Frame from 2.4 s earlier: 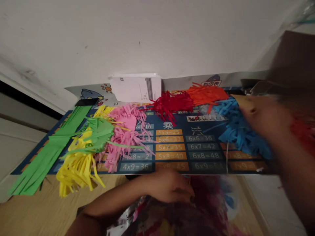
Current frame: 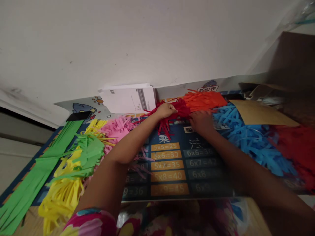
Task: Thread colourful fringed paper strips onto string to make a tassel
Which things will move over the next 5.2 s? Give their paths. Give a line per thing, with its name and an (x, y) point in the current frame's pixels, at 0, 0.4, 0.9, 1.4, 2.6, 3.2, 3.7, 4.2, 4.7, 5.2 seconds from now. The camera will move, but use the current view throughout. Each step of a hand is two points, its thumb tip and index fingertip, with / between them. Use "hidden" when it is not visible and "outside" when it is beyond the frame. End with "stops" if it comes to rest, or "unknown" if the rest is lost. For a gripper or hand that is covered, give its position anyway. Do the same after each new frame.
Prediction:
red fringed paper strip: (172, 110) (172, 110) (168, 111) (142, 76) (183, 172) (181, 167) (170, 166) (182, 166) (177, 157) (178, 160)
left hand: (177, 112)/(175, 114) (174, 109)/(173, 111) (165, 108)/(167, 108) (116, 56)/(121, 56) (171, 178)/(179, 175) (180, 180)/(186, 174) (143, 163)/(150, 156) (175, 173)/(181, 166) (171, 155)/(167, 159) (171, 171)/(175, 173)
right hand: (191, 118)/(190, 116) (176, 126)/(171, 116) (176, 126)/(173, 117) (175, 125)/(176, 123) (219, 150)/(212, 136) (210, 156)/(218, 142) (196, 166)/(189, 162) (196, 166)/(189, 164) (186, 154)/(191, 156) (196, 172)/(194, 174)

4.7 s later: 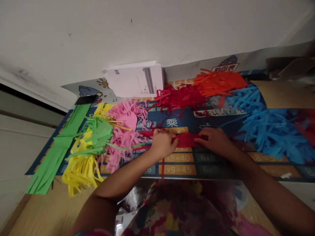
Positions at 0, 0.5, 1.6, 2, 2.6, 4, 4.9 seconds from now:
red fringed paper strip: (185, 140) (188, 147) (186, 141) (187, 141) (189, 140) (186, 139) (185, 139)
left hand: (178, 138)/(174, 142) (178, 153)/(183, 155) (177, 138)/(175, 142) (178, 139)/(174, 142) (182, 148)/(180, 146) (174, 141)/(174, 142) (174, 136)/(173, 134)
right hand: (194, 137)/(199, 140) (204, 154)/(202, 157) (196, 135)/(199, 140) (196, 134)/(200, 140) (198, 133)/(199, 131) (199, 139)/(200, 139) (198, 136)/(201, 138)

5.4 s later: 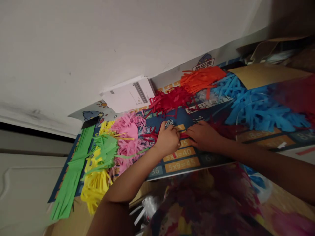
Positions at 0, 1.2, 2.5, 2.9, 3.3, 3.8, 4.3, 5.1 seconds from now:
left hand: (179, 141)/(178, 138) (173, 136)/(172, 138) (178, 136)/(179, 135) (176, 136)/(176, 136) (175, 136)/(174, 137) (175, 136)/(174, 137) (180, 139)/(184, 137) (178, 134)/(180, 137)
right hand: (190, 139)/(189, 137) (195, 131)/(197, 132) (190, 132)/(191, 134) (195, 131)/(197, 133) (196, 130)/(197, 132) (197, 130)/(199, 132) (195, 133)/(195, 135) (184, 132)/(184, 134)

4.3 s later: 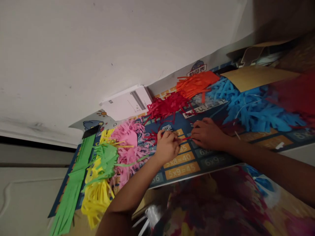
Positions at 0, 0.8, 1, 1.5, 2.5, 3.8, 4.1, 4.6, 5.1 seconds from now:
red fringed paper strip: (185, 139) (179, 139) (175, 152) (180, 161) (179, 163) (174, 161) (174, 168) (180, 165) (182, 166)
left hand: (179, 144)/(183, 142) (176, 140)/(178, 143) (173, 151)/(175, 155) (168, 158)/(172, 156) (185, 158)/(184, 158) (171, 144)/(174, 150) (176, 148)/(179, 153) (185, 156)/(187, 158) (193, 161)/(188, 152)
right hand: (193, 138)/(194, 139) (181, 138)/(182, 139) (180, 150)/(178, 152) (176, 155)/(174, 157) (186, 151)/(186, 153) (210, 106)/(207, 105) (193, 132)/(192, 133) (191, 155)/(192, 152) (193, 159)/(193, 155)

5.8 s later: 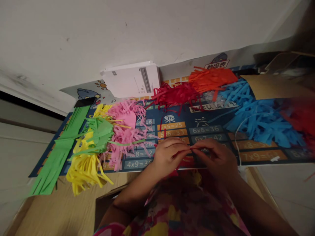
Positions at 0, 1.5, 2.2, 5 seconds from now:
red fringed paper strip: (182, 159) (210, 172) (180, 182) hidden
white string: (237, 146) (215, 150) (222, 162) hidden
left hand: (190, 151)/(190, 150) (227, 169)/(219, 168) (187, 189)/(189, 195) (134, 130)/(140, 128)
right hand: (195, 149)/(193, 147) (216, 154)/(217, 157) (284, 117)/(287, 116) unknown

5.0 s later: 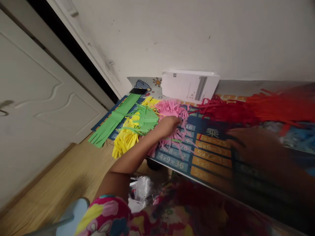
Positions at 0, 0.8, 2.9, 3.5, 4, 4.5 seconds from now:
pink fringed paper strip: (170, 118) (168, 118) (247, 146) (235, 159) (234, 161) (241, 161)
left hand: (178, 127)/(182, 127) (168, 120)/(170, 121) (203, 139)/(217, 134) (223, 168)/(233, 162) (220, 168)/(223, 150) (228, 185)/(233, 171)

